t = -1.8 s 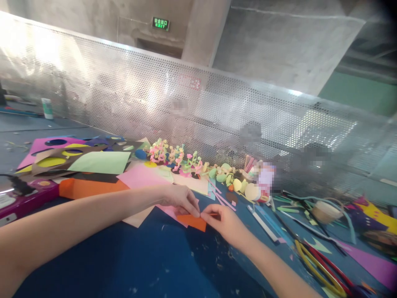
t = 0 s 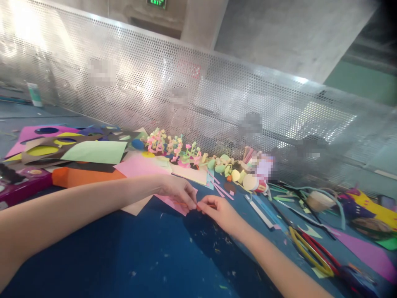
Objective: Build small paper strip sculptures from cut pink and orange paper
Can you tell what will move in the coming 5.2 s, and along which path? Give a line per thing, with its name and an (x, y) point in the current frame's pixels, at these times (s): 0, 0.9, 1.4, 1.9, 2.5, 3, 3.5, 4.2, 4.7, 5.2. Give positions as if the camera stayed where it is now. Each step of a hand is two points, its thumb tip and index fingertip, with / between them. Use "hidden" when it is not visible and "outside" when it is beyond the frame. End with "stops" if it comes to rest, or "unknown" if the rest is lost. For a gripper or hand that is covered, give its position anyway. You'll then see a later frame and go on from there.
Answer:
orange paper rolled into a thin stick: (197, 207) (202, 206) (209, 187) (210, 194) (218, 202) (218, 203) (217, 203) (217, 206) stops
dark blue hot glue gun: (359, 282) (359, 282) (359, 282) (330, 264) (292, 239) (295, 238) (292, 240) (287, 239) (323, 240) (363, 280)
left hand: (195, 210)/(195, 208) (197, 207)/(196, 208) (210, 193)/(203, 196) (216, 194)/(212, 193) (224, 205)/(222, 205) (225, 205)/(223, 205) (225, 205)/(223, 206) (225, 207)/(223, 207) (224, 206)/(220, 206) (223, 210)/(219, 208)
right hand: (197, 204)/(198, 211) (222, 189)/(216, 196) (357, 264)/(374, 278) unknown

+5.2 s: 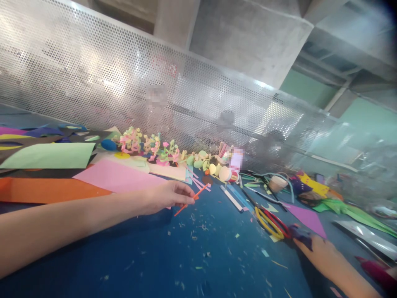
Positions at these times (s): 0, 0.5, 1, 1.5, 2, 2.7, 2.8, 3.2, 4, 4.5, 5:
orange paper rolled into a thin stick: (191, 200) (194, 206) (195, 207) (193, 209) (195, 208) (195, 208) (195, 207) (197, 199) (190, 198) (191, 177) (191, 177)
dark blue hot glue gun: (302, 238) (305, 246) stops
scissors with yellow and red handles: (267, 219) (267, 219) (267, 219) (267, 219) (267, 219) (267, 219) (267, 219) (267, 219) (267, 219) (261, 211) (263, 192)
left hand: (197, 201)/(195, 201) (198, 209)/(197, 207) (195, 211)/(193, 209) (192, 210)/(192, 211) (193, 209)/(195, 212) (191, 208)/(193, 209) (193, 210)/(194, 210) (192, 201)/(193, 203) (193, 195)/(193, 201) (193, 170)/(190, 177) (196, 174)/(195, 180)
right hand: (300, 237)/(304, 243) (203, 201)/(197, 204) (200, 203)/(197, 209) (200, 210)/(197, 210) (199, 212)/(196, 210) (199, 211)/(196, 211) (199, 211)/(197, 212) (214, 197)/(212, 196) (262, 197)/(258, 203) (265, 218)/(270, 222) (254, 185)/(244, 196)

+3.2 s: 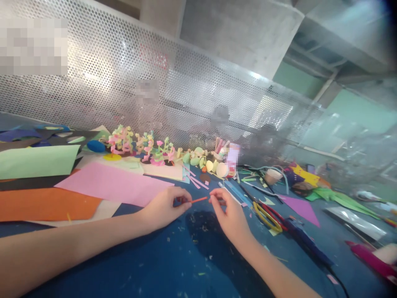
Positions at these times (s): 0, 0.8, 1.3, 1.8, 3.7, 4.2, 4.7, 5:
orange paper rolled into a thin stick: (196, 200) (188, 200) (188, 178) (188, 178) (205, 167) (208, 171) (197, 160) (192, 165)
scissors with yellow and red handles: (265, 212) (265, 212) (260, 206) (263, 190) (254, 200) stops
left hand: (190, 203)/(191, 204) (191, 197)/(191, 203) (190, 171)/(187, 177) (194, 175)/(193, 180) (209, 165)/(206, 165) (212, 169)/(210, 167) (200, 160)/(197, 160) (196, 161)/(192, 161)
right hand: (214, 197)/(211, 196) (260, 193)/(257, 198) (263, 212)/(268, 216) (254, 182)/(243, 193) (251, 195)/(258, 200) (232, 188)/(231, 188) unknown

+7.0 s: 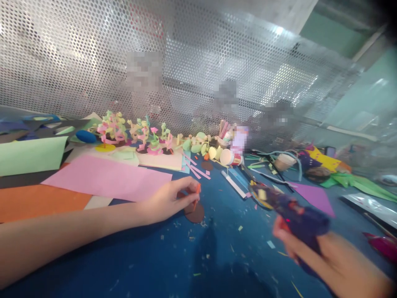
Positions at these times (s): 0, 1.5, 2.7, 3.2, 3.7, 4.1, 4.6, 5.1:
orange paper rolled into a thin stick: (197, 196) (194, 194) (201, 194) (199, 193) (199, 192) (198, 190) (178, 207) (178, 210)
dark blue hot glue gun: (297, 219) (222, 207) hidden hidden hidden (295, 218) stops
brown paper disc: (195, 213) (195, 213) (195, 213) (195, 213) (195, 213) (204, 195) (191, 189) (178, 189)
left hand: (197, 195)/(197, 197) (195, 192)/(194, 193) (201, 194)/(200, 196) (199, 193)/(198, 195) (198, 192)/(197, 193) (195, 193)/(199, 193) (186, 185)/(190, 186) unknown
right hand: (272, 237)/(270, 236) (215, 211)/(233, 241) unknown

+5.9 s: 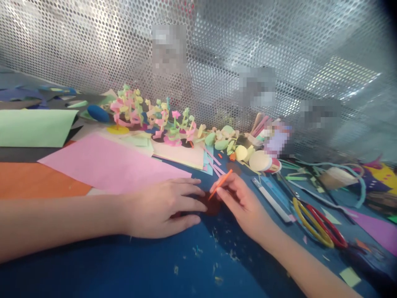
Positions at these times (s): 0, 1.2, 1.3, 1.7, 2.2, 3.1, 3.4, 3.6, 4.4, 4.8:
right hand: (220, 188)/(217, 190) (217, 196)/(214, 197) (218, 195)/(214, 196) (217, 196)/(214, 191) (216, 194)/(213, 187) (211, 196)/(209, 199) (212, 197)/(209, 201) (211, 200)/(208, 200) (219, 192)/(213, 197) (216, 194)/(210, 197)

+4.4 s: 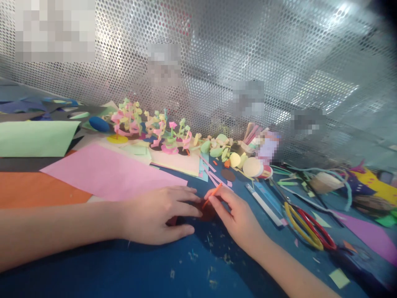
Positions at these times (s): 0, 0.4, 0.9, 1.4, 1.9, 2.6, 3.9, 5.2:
small pink and green paper sculpture: (185, 138) (185, 138) (185, 138) (185, 138) (185, 138) (185, 138) (185, 138) (194, 132)
left hand: (192, 231)/(209, 219) (192, 230)/(209, 219) (192, 236)/(206, 220) (191, 237)/(204, 221) (191, 237)/(204, 223) (191, 237)/(205, 223) (178, 166)/(181, 179) (195, 124)/(194, 130)
right hand: (213, 198)/(207, 203) (210, 200)/(205, 203) (208, 201)/(203, 204) (206, 204)/(202, 203) (208, 204)/(206, 200) (207, 203)/(206, 199) (220, 195)/(215, 191) (228, 185)/(221, 189)

